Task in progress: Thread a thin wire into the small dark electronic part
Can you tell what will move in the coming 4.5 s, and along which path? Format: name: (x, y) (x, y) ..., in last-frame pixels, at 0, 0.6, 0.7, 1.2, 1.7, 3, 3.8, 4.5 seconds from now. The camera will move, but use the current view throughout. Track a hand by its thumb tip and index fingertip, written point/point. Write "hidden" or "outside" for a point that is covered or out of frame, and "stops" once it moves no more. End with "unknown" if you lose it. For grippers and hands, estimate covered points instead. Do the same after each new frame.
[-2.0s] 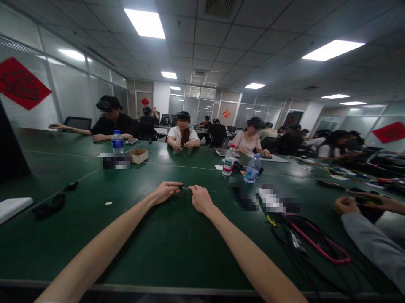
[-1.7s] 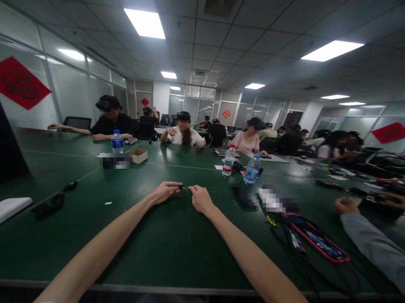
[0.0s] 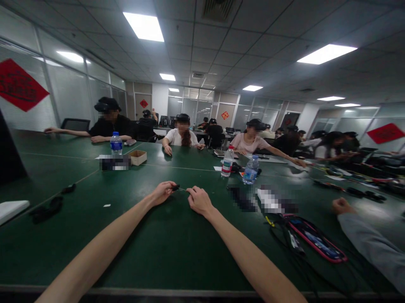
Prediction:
left hand: (174, 187)/(175, 184) (173, 186)/(174, 184) (174, 185)/(175, 185) (177, 187)/(177, 183) (177, 187)/(179, 185) (178, 187)/(180, 185) (177, 187)/(179, 185) (181, 192)/(182, 185)

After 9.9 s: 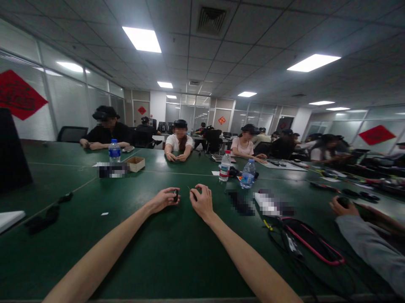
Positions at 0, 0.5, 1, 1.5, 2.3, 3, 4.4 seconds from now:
right hand: (193, 192)/(191, 190) (192, 192)/(191, 191) (192, 193)/(192, 197) (193, 194)/(194, 196) (193, 192)/(195, 200) (198, 188)/(197, 199) (188, 193)/(194, 199)

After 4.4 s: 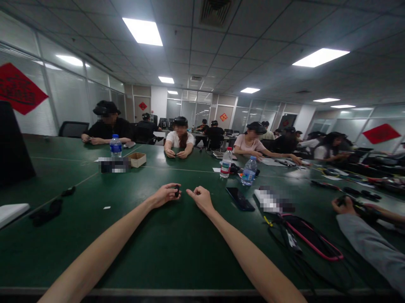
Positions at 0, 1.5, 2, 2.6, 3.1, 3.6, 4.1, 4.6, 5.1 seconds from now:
right hand: (190, 190)/(196, 196) (188, 193)/(189, 196) (186, 194)/(188, 198) (186, 196)/(189, 199) (184, 198)/(187, 200) (186, 197)/(189, 200) stops

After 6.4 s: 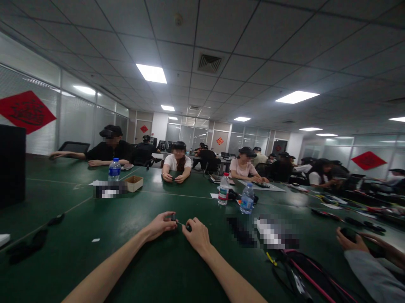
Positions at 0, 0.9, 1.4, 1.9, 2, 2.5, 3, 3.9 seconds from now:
left hand: (176, 224)/(176, 212) (176, 222)/(176, 214) (177, 221)/(177, 217) (177, 219)/(170, 220) (177, 220)/(170, 220) (178, 220)/(170, 224) (177, 220)/(170, 223) (177, 217)/(177, 223)

